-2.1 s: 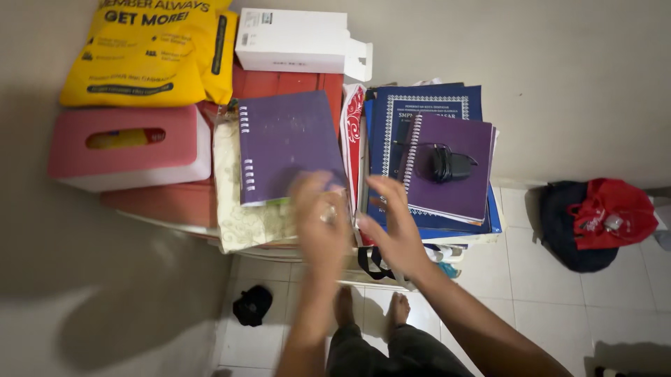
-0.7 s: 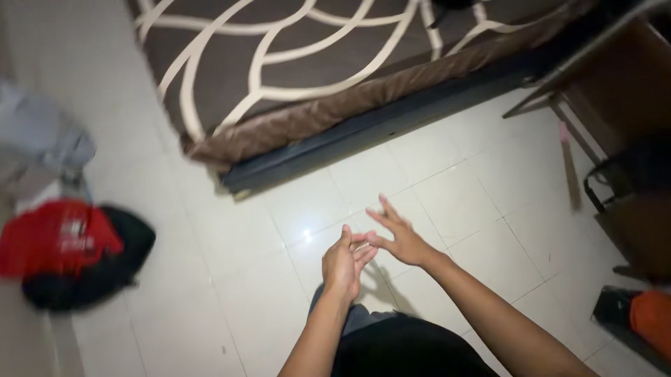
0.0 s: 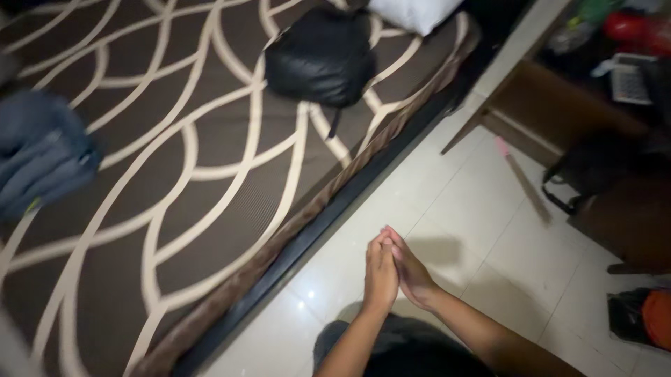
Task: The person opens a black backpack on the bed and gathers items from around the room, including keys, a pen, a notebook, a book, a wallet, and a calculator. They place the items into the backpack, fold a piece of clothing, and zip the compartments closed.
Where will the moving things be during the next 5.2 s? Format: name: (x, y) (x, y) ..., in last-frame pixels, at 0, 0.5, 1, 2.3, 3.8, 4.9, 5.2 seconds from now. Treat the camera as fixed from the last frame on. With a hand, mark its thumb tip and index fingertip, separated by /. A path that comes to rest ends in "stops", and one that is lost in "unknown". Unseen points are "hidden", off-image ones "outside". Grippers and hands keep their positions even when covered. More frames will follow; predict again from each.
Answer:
black backpack: (320, 59) (320, 59) (320, 59) (310, 72) (315, 111) (297, 82) (297, 82)
left hand: (383, 242)/(385, 234) (363, 101)/(379, 103) (384, 79)/(392, 86) (348, 40)/(345, 38) (300, 82)/(295, 86) (309, 19)/(330, 15) (333, 19)/(325, 31)
right hand: (392, 245)/(383, 229) (385, 123)/(375, 102) (396, 94)/(390, 95) (375, 36)/(370, 32) (309, 93)/(307, 85) (382, 9)/(370, 17) (375, 42)/(371, 37)

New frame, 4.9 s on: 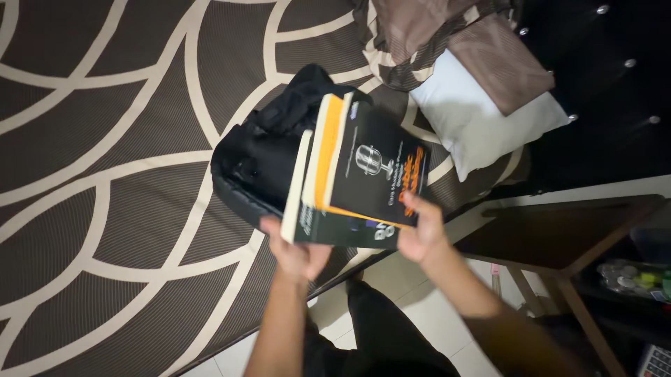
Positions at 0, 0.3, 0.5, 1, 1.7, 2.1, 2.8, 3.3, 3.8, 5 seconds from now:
stack of paperback books: (359, 176) (349, 197) (339, 231) (347, 349) outside outside outside outside outside outside
left hand: (270, 217)/(320, 185) (307, 239)/(303, 207) (293, 247)/(295, 219) (320, 317)/(332, 292) outside outside outside outside outside outside
right hand: (406, 196)/(386, 185) (372, 250)/(372, 225) (384, 302)/(391, 247) (367, 342)/(362, 293) outside outside outside outside outside outside

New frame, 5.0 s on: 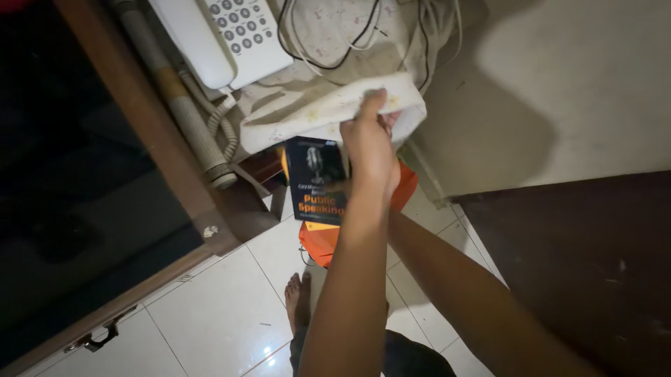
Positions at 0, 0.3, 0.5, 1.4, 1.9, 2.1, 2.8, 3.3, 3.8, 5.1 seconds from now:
stack of paperback books: (317, 182) (306, 167) hidden hidden hidden hidden hidden hidden hidden hidden
left hand: (380, 93)/(380, 90) (353, 151)/(347, 136) (313, 172)/(315, 164) (314, 159)/(305, 151) (297, 212)/(288, 207) (309, 276)/(302, 269) outside unknown
right hand: (342, 202)/(344, 174) (334, 160)/(338, 136) (327, 140)/(331, 119) (324, 163)/(326, 149) (324, 218)/(322, 207) (336, 277)/(325, 270) outside unknown

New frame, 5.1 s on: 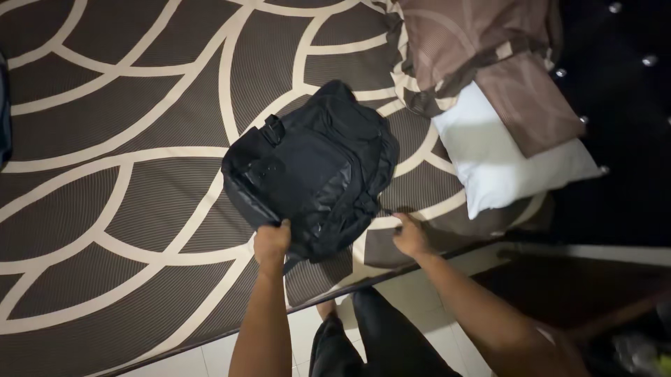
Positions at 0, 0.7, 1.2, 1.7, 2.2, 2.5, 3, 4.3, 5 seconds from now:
black backpack: (309, 173) (317, 178) (310, 164) (310, 164) (310, 164) (310, 164) (310, 164) (337, 210) (338, 226)
dark pen: (396, 213) (423, 222) (529, 321) outside outside hidden hidden hidden hidden
left hand: (288, 217)/(276, 230) (306, 245)/(313, 256) (448, 318)/(455, 315) outside outside outside (616, 341)/(643, 344) (363, 290)/(350, 290) (386, 178)/(384, 188)
right hand: (395, 232)/(396, 215) (446, 210)/(433, 213) (614, 338)/(566, 333) outside outside outside outside/(643, 373) (374, 163)/(375, 146) (389, 173)/(388, 164)

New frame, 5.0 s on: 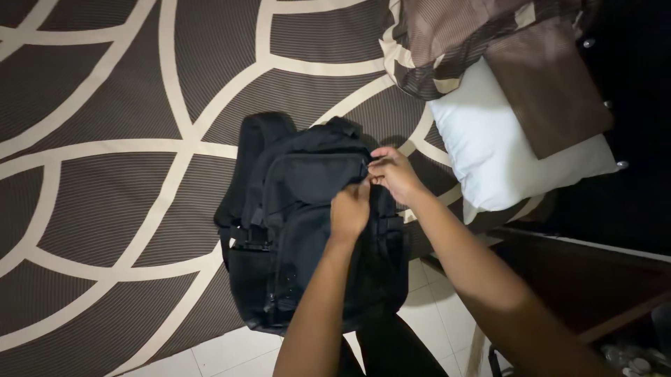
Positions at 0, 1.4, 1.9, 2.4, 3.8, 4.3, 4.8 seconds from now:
left hand: (366, 181)/(365, 190) (273, 158)/(269, 163) (285, 163)/(278, 165) (286, 165)/(275, 152) (274, 279)/(268, 285) (275, 283)/(271, 288) (280, 287)/(275, 294)
right hand: (371, 169)/(370, 157) (356, 150)/(359, 144) (312, 185)/(310, 167) (328, 216)/(321, 196) (264, 258)/(275, 258) (268, 247)/(278, 248) (271, 257)/(278, 254)

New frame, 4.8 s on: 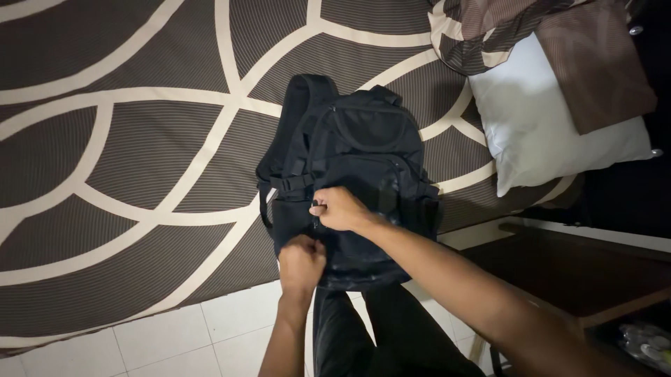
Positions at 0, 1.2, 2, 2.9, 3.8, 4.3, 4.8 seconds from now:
black backpack: (351, 188) (355, 189) (355, 186) (342, 178) (347, 184) stops
left hand: (315, 239)/(310, 245) (329, 166)/(327, 154) (381, 157)/(385, 147) (416, 189)/(405, 189) (431, 213)/(425, 200) (421, 227)/(416, 213) (418, 235)/(411, 227)
right hand: (308, 211)/(314, 209) (396, 146)/(392, 143) (422, 176)/(422, 172) (423, 214)/(421, 206) (423, 201)/(411, 193) (430, 197)/(420, 196) (440, 195)/(428, 198)

